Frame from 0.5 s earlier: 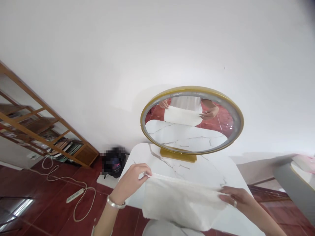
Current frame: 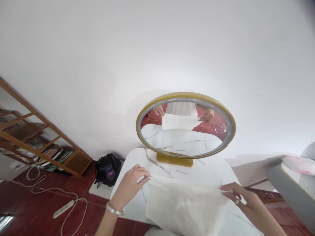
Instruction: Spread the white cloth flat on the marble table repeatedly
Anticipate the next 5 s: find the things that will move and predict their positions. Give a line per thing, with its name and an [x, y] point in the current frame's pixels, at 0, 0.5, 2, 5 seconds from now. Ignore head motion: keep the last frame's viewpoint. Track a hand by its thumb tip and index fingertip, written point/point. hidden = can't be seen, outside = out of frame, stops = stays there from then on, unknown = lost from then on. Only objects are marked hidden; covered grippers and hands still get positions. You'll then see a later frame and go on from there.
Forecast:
white cloth: [186, 206] [206, 118] [203, 136] hidden
left hand: [150, 175]/[151, 179] [197, 93]/[189, 85] [235, 125]/[231, 127] unknown
right hand: [225, 193]/[222, 191] [231, 114]/[250, 102] [226, 136]/[229, 133] unknown

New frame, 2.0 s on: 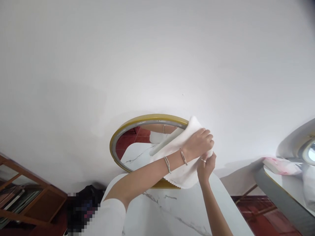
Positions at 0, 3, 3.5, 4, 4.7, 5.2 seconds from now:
white cloth: [185, 154] hidden hidden [168, 177] [189, 142] [184, 179]

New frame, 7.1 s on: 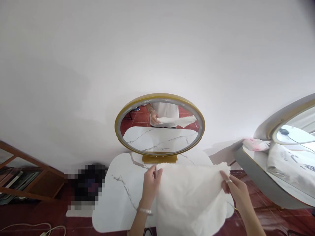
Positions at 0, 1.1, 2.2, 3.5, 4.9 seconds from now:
white cloth: [191, 197] [197, 181] [195, 179] stops
left hand: [161, 168]/[161, 173] [175, 170]/[176, 165] [184, 166]/[181, 156] [193, 173]/[192, 161] [193, 196]/[189, 180]
right hand: [221, 175]/[226, 188] [198, 183]/[202, 171] [190, 168]/[189, 160] [202, 181]/[203, 169] [204, 191]/[205, 179]

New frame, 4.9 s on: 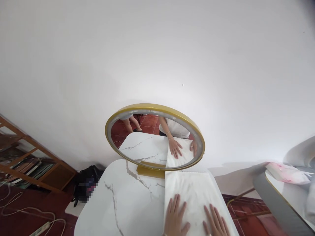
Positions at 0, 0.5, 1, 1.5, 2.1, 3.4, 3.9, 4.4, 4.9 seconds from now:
white cloth: [194, 203] [173, 204] [140, 207] [162, 205] [130, 203] [122, 194] [122, 187] [108, 210] [161, 226]
left hand: [189, 227]/[186, 205] [165, 226]/[166, 207] [132, 213]/[133, 199] [159, 210]/[159, 195] [125, 201]/[126, 189] [119, 186]/[123, 178] [121, 173]/[124, 166] [96, 217]/[96, 203] [149, 229]/[149, 209]
right hand: [204, 224]/[207, 208] [182, 225]/[185, 211] [145, 212]/[148, 197] [167, 217]/[171, 202] [135, 208]/[139, 194] [127, 192]/[131, 180] [129, 174]/[132, 165] [101, 216]/[102, 200] [168, 223]/[179, 210]

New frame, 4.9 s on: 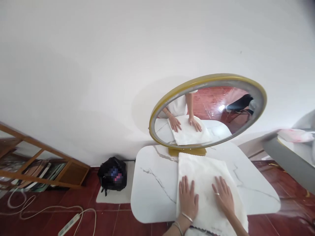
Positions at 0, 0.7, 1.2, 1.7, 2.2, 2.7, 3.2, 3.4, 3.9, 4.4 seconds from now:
white cloth: [207, 191] [177, 196] [189, 191] [208, 205] [214, 206] [229, 190] [229, 106] [226, 113] [228, 114] [225, 100]
left hand: [197, 196]/[193, 181] [160, 188]/[158, 181] [176, 173]/[176, 169] [185, 195]/[192, 192] [193, 201]/[204, 197] [179, 165]/[188, 163] [246, 86]/[246, 73] [259, 96]/[255, 96] [260, 96]/[259, 96] [245, 85]/[260, 75]
right hand: [211, 188]/[215, 177] [188, 179]/[186, 179] [198, 173]/[195, 169] [207, 185]/[197, 186] [220, 188]/[208, 189] [257, 170]/[250, 170] [273, 97]/[268, 95] [271, 114]/[270, 110] [255, 113]/[253, 107] [244, 92]/[252, 80]

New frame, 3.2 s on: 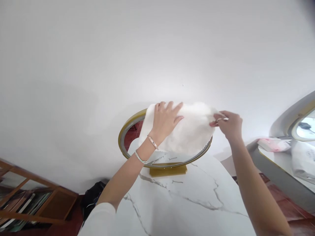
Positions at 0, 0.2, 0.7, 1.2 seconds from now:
white cloth: [182, 128] [187, 132] [186, 134] [173, 125]
left hand: [183, 114]/[183, 104] [201, 119]/[201, 118] [201, 119]/[203, 119] [181, 113]/[191, 105]
right hand: [217, 118]/[214, 116] [223, 131]/[224, 127] [208, 132]/[208, 126] [188, 117]/[191, 107]

